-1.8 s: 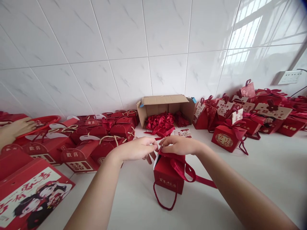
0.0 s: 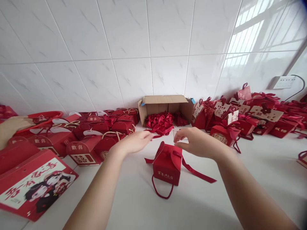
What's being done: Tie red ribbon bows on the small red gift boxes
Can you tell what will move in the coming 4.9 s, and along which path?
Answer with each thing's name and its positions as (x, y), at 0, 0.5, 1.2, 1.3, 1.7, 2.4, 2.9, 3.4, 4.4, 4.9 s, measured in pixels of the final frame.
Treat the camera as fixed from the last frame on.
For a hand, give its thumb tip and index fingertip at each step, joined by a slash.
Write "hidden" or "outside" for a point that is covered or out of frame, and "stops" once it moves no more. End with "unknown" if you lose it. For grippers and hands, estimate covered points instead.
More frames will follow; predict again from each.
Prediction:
red satin ribbon: (178, 158) (184, 168) (179, 169) (176, 167) (172, 161) (174, 164) (175, 164) (182, 170) (190, 182) (191, 183)
right hand: (178, 145)/(176, 144) (194, 168)/(183, 160) (189, 178)/(182, 174) (185, 175)/(180, 172) (193, 157)/(188, 151) (202, 157)/(195, 155) (211, 146)/(204, 143) (204, 104)/(191, 109) (208, 97)/(193, 105) (213, 97)/(201, 104)

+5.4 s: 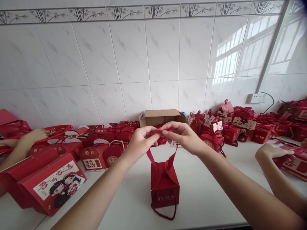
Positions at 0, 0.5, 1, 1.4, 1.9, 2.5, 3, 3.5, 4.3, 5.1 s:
red satin ribbon: (161, 139) (155, 139) (167, 166) (164, 171) (164, 174) (165, 171) (168, 174) (172, 162) (166, 172) (160, 169)
left hand: (162, 133)/(164, 132) (152, 134)/(157, 129) (121, 162)/(120, 152) (139, 174)/(140, 172) (160, 176)/(155, 162) (154, 170)/(146, 182) (149, 167)/(146, 167) (162, 160)/(160, 148) (160, 167)/(152, 171) (153, 170)/(152, 177)
right hand: (165, 133)/(159, 131) (165, 140)/(155, 142) (203, 157)/(201, 161) (191, 170)/(188, 163) (169, 177)/(166, 163) (176, 168)/(185, 181) (188, 166)/(193, 177) (181, 163)/(179, 167) (167, 173)/(163, 178) (165, 167)/(161, 172)

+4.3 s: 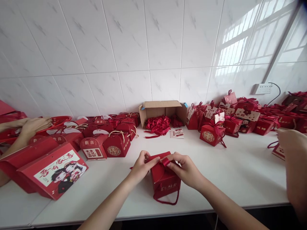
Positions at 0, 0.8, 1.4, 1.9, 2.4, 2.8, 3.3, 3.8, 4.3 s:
red satin ribbon: (166, 162) (160, 159) (157, 159) (163, 152) (159, 156) (158, 157) (160, 157) (164, 160) (164, 163)
left hand: (159, 156)/(152, 160) (152, 160)/(152, 166) (144, 155)/(139, 168) (166, 130)/(166, 139) (157, 156)/(155, 157) (157, 156)/(154, 156) (159, 153)/(152, 150) (159, 158)/(162, 158) (158, 158)/(162, 158)
right hand: (166, 162)/(163, 167) (165, 157)/(161, 161) (164, 157)/(160, 158) (162, 156)/(162, 166) (161, 155)/(166, 155) (161, 159)/(159, 159) (160, 157)/(158, 164) (167, 156)/(162, 163) (170, 160)/(166, 151)

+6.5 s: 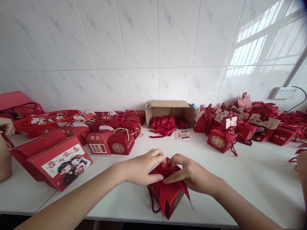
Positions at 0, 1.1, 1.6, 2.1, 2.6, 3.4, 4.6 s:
small red gift box with red cord handle: (167, 191) (167, 199) (168, 199) (168, 195) (170, 195) (170, 196) (163, 191)
red satin ribbon: (166, 172) (168, 180) (169, 179) (166, 180) (169, 178) (169, 180) (163, 178)
left hand: (162, 179)/(165, 172) (166, 171)/(160, 174) (166, 180)/(160, 177) (166, 169)/(159, 170) (169, 169)/(159, 167) (173, 174)/(158, 172) (174, 174)/(152, 171)
right hand: (173, 176)/(161, 184) (173, 176)/(163, 186) (172, 177)/(163, 184) (173, 176)/(161, 183) (173, 175)/(162, 184) (177, 167)/(173, 171) (182, 166)/(178, 171)

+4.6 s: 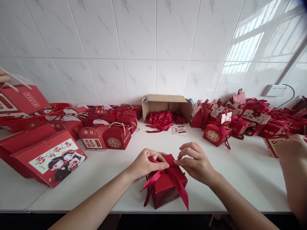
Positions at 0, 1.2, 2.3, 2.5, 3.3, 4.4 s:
small red gift box with red cord handle: (167, 184) (166, 185) (234, 155) (261, 136) stops
red satin ribbon: (166, 171) (166, 170) (236, 144) (265, 129) stops
small red gift box with gold rope handle: (117, 137) (117, 137) (117, 137) (117, 137) (117, 137) (151, 145)
left hand: (171, 167)/(150, 164) (169, 171)/(150, 166) (142, 171)/(144, 163) (143, 173)/(146, 168) (142, 177)/(146, 178) (148, 151)/(151, 138)
right hand: (179, 159)/(175, 164) (185, 161)/(180, 164) (218, 168)/(244, 159) (219, 173)/(230, 163) unknown

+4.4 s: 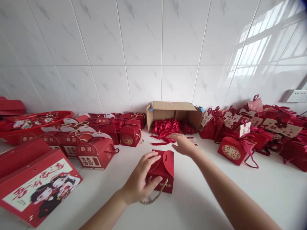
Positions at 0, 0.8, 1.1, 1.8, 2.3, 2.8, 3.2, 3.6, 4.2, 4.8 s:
small red gift box with gold rope handle: (161, 171) (165, 175) (162, 172) (162, 173) (162, 173) (162, 171) (163, 166) (164, 165) (167, 170) (170, 168)
red satin ribbon: (163, 141) (206, 159) (246, 175) (205, 173) (197, 175) (190, 165) (182, 167) (176, 168) (183, 175) (181, 163)
left hand: (157, 176)/(160, 158) (163, 176)/(153, 152) (160, 167)/(160, 153) (162, 168)/(160, 161) (165, 151)/(164, 155) (157, 162)/(151, 152) (154, 156)/(155, 160) (151, 143)/(156, 142) (154, 149)/(160, 144) (142, 143)/(143, 146)

